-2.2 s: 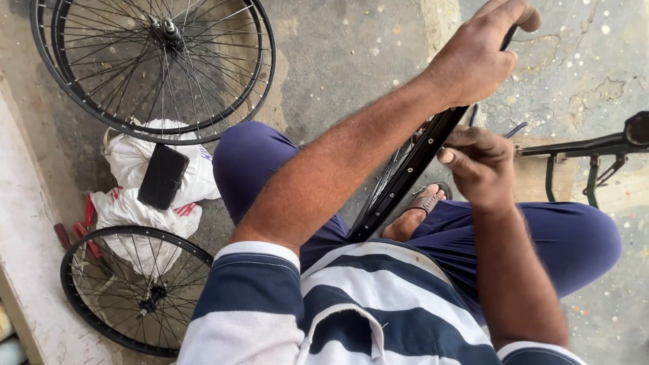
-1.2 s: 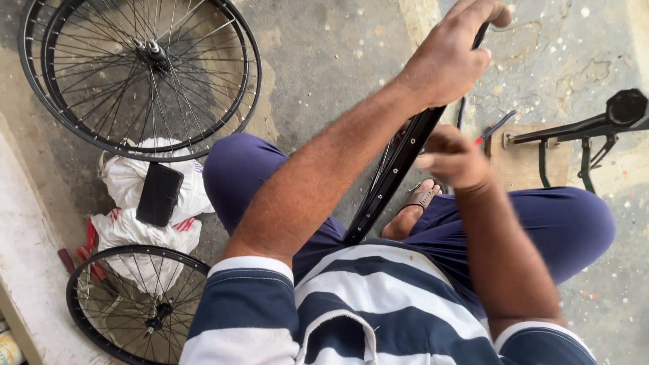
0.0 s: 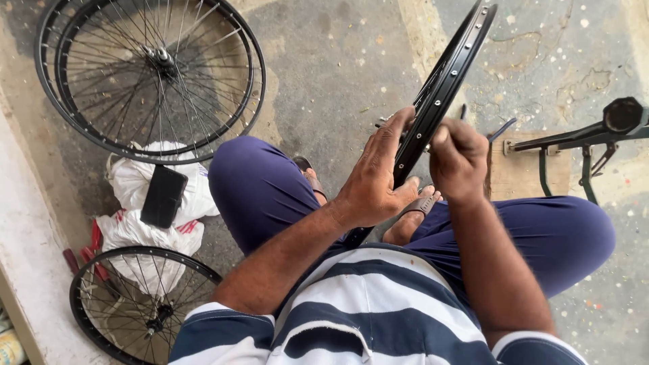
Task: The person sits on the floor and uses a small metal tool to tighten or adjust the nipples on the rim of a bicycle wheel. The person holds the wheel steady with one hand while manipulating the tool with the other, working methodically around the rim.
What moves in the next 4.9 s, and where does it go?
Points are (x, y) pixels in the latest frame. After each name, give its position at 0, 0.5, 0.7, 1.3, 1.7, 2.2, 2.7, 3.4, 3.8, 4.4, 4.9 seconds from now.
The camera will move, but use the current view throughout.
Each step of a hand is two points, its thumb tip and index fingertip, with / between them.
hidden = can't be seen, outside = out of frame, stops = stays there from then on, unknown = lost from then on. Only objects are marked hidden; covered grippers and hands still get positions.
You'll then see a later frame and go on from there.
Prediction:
small metal spoke wrench: (430, 147) (440, 143) (445, 144) (442, 148) (441, 146) (440, 144) (437, 144) hidden hidden hidden (435, 151)
left hand: (417, 182)/(404, 109) (436, 197)/(408, 114) (436, 195)/(408, 117) (431, 192)/(400, 114) (428, 192)/(393, 113) (426, 186)/(392, 112) (429, 192)/(393, 115) (432, 194)/(397, 116) (433, 192)/(397, 114) (428, 191)/(398, 117) (428, 187)/(400, 126)
right hand: (436, 130)/(424, 128) (412, 126)/(426, 115) (412, 132)/(437, 128) (426, 152)/(429, 133) (428, 137)/(411, 117) (405, 120)/(432, 129) (439, 146)/(431, 127) (414, 150)/(406, 132) (407, 137)/(405, 116) (428, 148)/(419, 123) (419, 146)/(429, 133)

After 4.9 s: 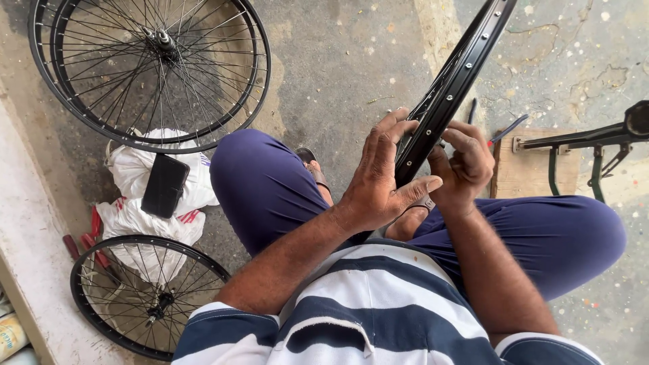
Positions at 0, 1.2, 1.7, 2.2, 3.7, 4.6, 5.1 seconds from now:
small metal spoke wrench: (445, 149) (454, 138) (448, 138) (456, 139) hidden hidden hidden
left hand: (436, 186)/(411, 122) (438, 189)/(401, 117) (437, 188)/(401, 115) (442, 193)/(406, 120) (410, 209)/(409, 156) (441, 198)/(408, 117) (441, 193)/(407, 154)
right hand: (428, 143)/(439, 131) (422, 136)/(432, 117) (432, 139)/(433, 121) (423, 138)/(433, 122) (455, 122)/(455, 121) (420, 137)/(434, 129) (422, 146)/(440, 129)

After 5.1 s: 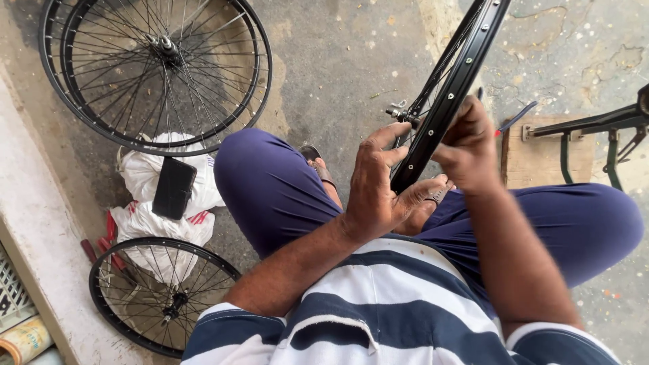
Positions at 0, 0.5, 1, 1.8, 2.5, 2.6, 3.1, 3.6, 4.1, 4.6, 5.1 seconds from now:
black spoked bicycle wheel: (435, 114) (434, 115) (434, 117) (439, 119) (439, 120) (433, 125) (432, 135) (428, 132) (441, 120) (439, 120) (441, 113)
left hand: (444, 189)/(408, 150) (442, 189)/(404, 160) (441, 190)/(407, 156) (440, 188)/(412, 158) (420, 178)/(422, 105) (419, 181)/(419, 109) (435, 185)/(410, 115) (433, 180)/(415, 114) (443, 180)/(426, 111) stops
right hand: (424, 141)/(442, 124) (436, 150)/(421, 132) (433, 161)/(441, 143) (418, 142)/(422, 125) (433, 147)/(446, 125) (435, 148)/(439, 126) (423, 152)/(429, 120) (439, 143)/(437, 124) (434, 131)/(447, 110) (422, 145)/(411, 119) (435, 114)/(452, 120)

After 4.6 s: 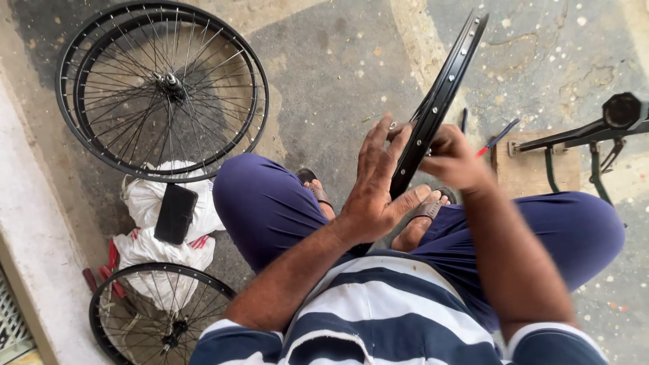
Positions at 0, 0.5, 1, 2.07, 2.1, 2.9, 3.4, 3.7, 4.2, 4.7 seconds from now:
right hand: (409, 159)/(397, 136) (419, 130)/(435, 135) (421, 161)/(414, 129) (430, 138)/(417, 126) (430, 138)/(419, 127) (423, 155)/(416, 131) (421, 146)/(424, 135) (430, 144)/(410, 121) (420, 160)/(411, 134) (420, 153)/(420, 141)

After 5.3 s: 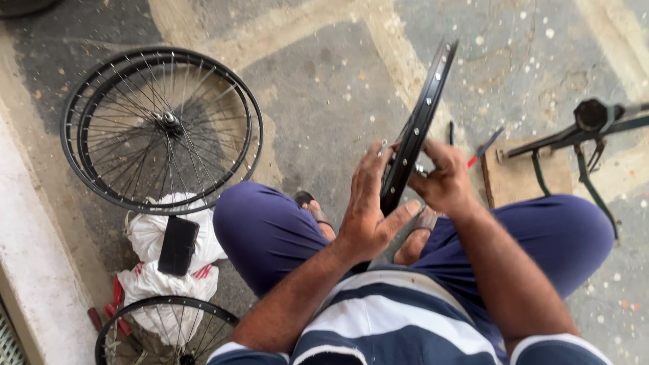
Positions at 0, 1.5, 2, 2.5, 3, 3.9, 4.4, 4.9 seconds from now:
black spoked bicycle wheel: (404, 156) (410, 148) (399, 158) (403, 163) (400, 159) (401, 148) (405, 140) (399, 139)
small metal spoke wrench: (424, 162) (427, 165) (427, 139) hidden hidden hidden (419, 168) (414, 165)
left hand: (415, 209)/(385, 152) (417, 206)/(386, 150) (409, 201)/(392, 148) (428, 205)/(383, 141) (423, 211)/(378, 143) (418, 194)/(372, 134) stops
right hand: (400, 173)/(402, 150) (401, 147)/(418, 153) (431, 152)/(433, 141) (405, 168)/(392, 157) (405, 183)/(405, 173) (404, 185)/(407, 167) (396, 164)/(407, 152) (388, 171)/(376, 145)

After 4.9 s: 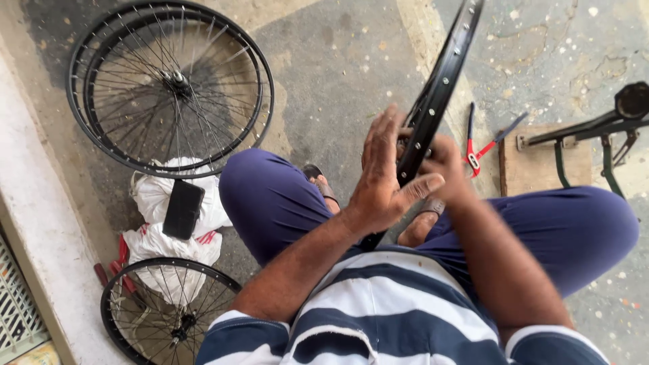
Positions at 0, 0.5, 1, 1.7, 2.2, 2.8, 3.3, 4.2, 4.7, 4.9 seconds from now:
black spoked bicycle wheel: (423, 126) (423, 126) (414, 133) (418, 129) (428, 139) stops
small metal spoke wrench: (435, 155) (430, 152) (432, 133) (431, 144) hidden hidden hidden hidden hidden hidden
left hand: (436, 188)/(397, 118) (433, 195)/(397, 126) (412, 178)/(401, 112) (385, 131)/(414, 126) (412, 138)/(439, 138) (388, 122)/(447, 144) (415, 146)/(441, 137) (414, 136)/(441, 141) (416, 145)/(445, 140) (423, 142)/(450, 145)
right hand: (405, 159)/(395, 131) (424, 150)/(415, 136) (436, 145)/(442, 133) (413, 142)/(421, 124) (427, 157)/(433, 132) (422, 137)/(440, 146) (431, 172)/(433, 135) (436, 163)/(441, 141) (434, 169)/(432, 142) (438, 166)/(431, 141)

